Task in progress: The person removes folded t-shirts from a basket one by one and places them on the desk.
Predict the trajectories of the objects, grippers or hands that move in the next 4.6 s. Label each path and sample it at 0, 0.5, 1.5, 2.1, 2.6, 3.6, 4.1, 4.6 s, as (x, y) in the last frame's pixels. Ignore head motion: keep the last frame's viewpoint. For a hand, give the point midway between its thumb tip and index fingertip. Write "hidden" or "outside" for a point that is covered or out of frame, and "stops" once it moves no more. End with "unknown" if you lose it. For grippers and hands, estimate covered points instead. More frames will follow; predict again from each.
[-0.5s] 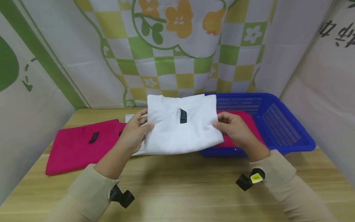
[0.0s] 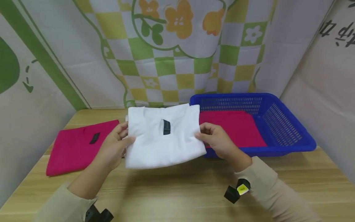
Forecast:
folded white t-shirt with black label: (165, 137) (153, 155) (161, 186) (163, 190) (162, 190) (179, 194) stops
left hand: (130, 128) (118, 145) (125, 179) (127, 184) (123, 181) (141, 145) (172, 129) (206, 126)
right hand: (190, 134) (179, 150) (187, 184) (191, 194) (193, 181) (208, 144) (223, 130) (237, 124)

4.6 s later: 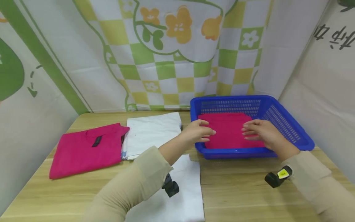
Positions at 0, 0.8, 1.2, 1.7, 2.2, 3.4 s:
left hand: (206, 127) (212, 135) (211, 138) (209, 135) (210, 130) unknown
right hand: (237, 125) (250, 138) (250, 139) (252, 137) (252, 133) unknown

